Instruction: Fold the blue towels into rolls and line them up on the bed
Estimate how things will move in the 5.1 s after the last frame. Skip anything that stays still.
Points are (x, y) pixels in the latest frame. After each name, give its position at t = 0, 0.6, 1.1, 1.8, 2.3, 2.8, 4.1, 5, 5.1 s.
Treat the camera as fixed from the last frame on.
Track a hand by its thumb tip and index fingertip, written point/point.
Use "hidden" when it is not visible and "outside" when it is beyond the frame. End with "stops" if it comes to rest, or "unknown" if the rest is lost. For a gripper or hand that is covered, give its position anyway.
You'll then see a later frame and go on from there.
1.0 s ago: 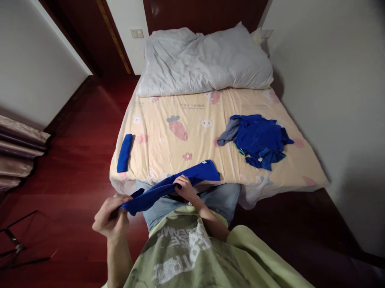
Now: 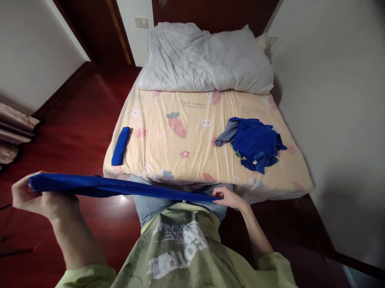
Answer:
blue towel: (126, 188) (134, 184) (174, 173) (175, 158) (188, 150) (185, 148) (179, 146) stops
left hand: (45, 172)/(36, 182) (52, 171)/(52, 175) (102, 159)/(101, 158) (130, 137)/(130, 139) (147, 131)/(145, 133) (123, 142)/(121, 142) (155, 130)/(152, 127) (152, 130)/(144, 125) (151, 130)/(143, 125)
right hand: (213, 200)/(214, 199) (220, 188)/(221, 188) (243, 170)/(244, 168) (217, 137)/(219, 139) (228, 136)/(231, 138) (253, 149)/(260, 155) (207, 133)/(209, 129) (219, 136)/(224, 135) (220, 136)/(225, 135)

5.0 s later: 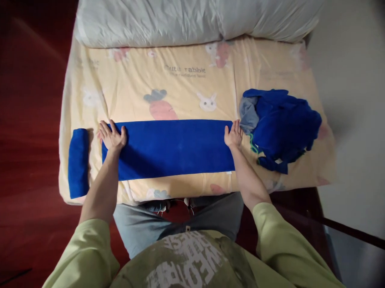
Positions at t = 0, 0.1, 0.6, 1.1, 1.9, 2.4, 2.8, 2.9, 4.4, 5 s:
left hand: (125, 128)/(110, 120) (124, 128)/(109, 120) (167, 156)/(165, 144) (162, 160)/(156, 148) (124, 174)/(111, 164) (125, 174)/(112, 164) (125, 174)/(112, 165) (125, 174)/(112, 164) (179, 191)/(179, 186) (180, 175)/(181, 181)
right hand: (228, 125)/(233, 121) (229, 125)/(235, 122) (169, 153)/(170, 142) (176, 157)/(178, 145) (228, 158)/(233, 149) (237, 163)/(238, 159) (237, 166)/(242, 168) (238, 165)/(243, 169) (178, 126)/(176, 122) (168, 124)/(171, 120)

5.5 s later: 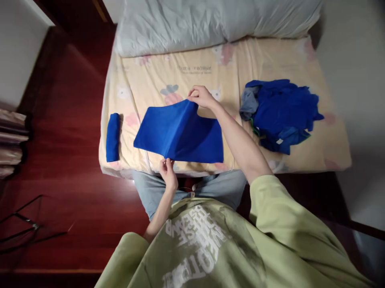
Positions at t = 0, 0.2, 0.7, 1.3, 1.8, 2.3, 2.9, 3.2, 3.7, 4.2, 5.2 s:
blue towel: (180, 131) (176, 142) (152, 126) (171, 151) (188, 124) (184, 128) (183, 142) stops
left hand: (167, 159)/(168, 161) (144, 157)/(145, 158) (69, 102)/(61, 96) (78, 142)/(66, 121) (128, 85)/(119, 77) (154, 147)/(152, 145) (161, 167)/(161, 166) (162, 172)/(162, 172) (159, 135)/(158, 137) (163, 122)/(161, 124) (162, 137)/(155, 133)
right hand: (182, 99)/(188, 96) (189, 98)/(195, 95) (198, 81)/(201, 76) (260, 110)/(259, 98) (253, 71)/(259, 69) (216, 145)/(218, 144) (209, 162)/(212, 161) (211, 166)/(215, 162) (207, 167)/(211, 162) (209, 168)/(212, 167) (211, 162)/(211, 164)

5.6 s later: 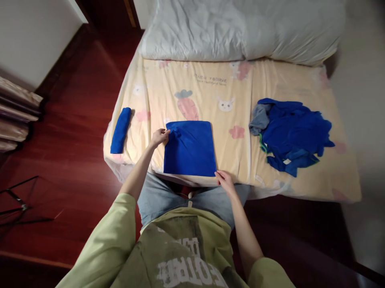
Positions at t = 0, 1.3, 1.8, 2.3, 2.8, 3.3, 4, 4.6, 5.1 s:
left hand: (171, 131)/(167, 132) (174, 123)/(170, 121) (168, 121)/(167, 120) (167, 153)/(167, 152) (163, 170)/(162, 170) (159, 158)/(161, 157) (171, 124)/(171, 124) (169, 122)/(169, 122) (168, 122)/(168, 122)
right hand: (214, 172)/(214, 172) (215, 171)/(214, 173) (214, 171)/(214, 172) (215, 171)/(214, 172) (215, 171)/(214, 171) (212, 168)/(214, 168) (204, 126)/(206, 124) (207, 122)/(210, 126) (207, 123)/(210, 122)

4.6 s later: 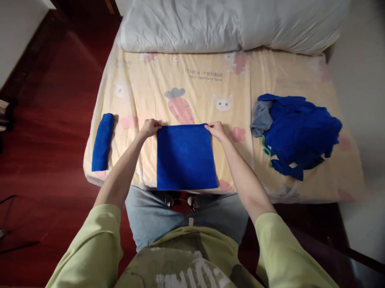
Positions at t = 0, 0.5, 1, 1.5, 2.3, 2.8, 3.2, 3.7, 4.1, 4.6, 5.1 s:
blue towel: (186, 157) (186, 157) (187, 139) (186, 138) (188, 140) (187, 142) (188, 149) stops
left hand: (160, 128)/(161, 128) (160, 127)/(160, 127) (171, 106)/(169, 102) (180, 120)/(175, 110) (174, 161)/(173, 148) (160, 170)/(166, 161) (158, 175)/(165, 170) (158, 173)/(160, 170) (157, 171)/(158, 171) (158, 169)/(158, 168) (157, 169)/(157, 168)
right hand: (204, 126)/(207, 130) (204, 126)/(207, 125) (208, 108)/(210, 107) (191, 122)/(195, 113) (199, 162)/(200, 149) (211, 172)/(205, 164) (216, 175)/(206, 169) (216, 175)/(213, 172) (217, 175)/(216, 176) (216, 171)/(214, 172) (216, 171)/(214, 171)

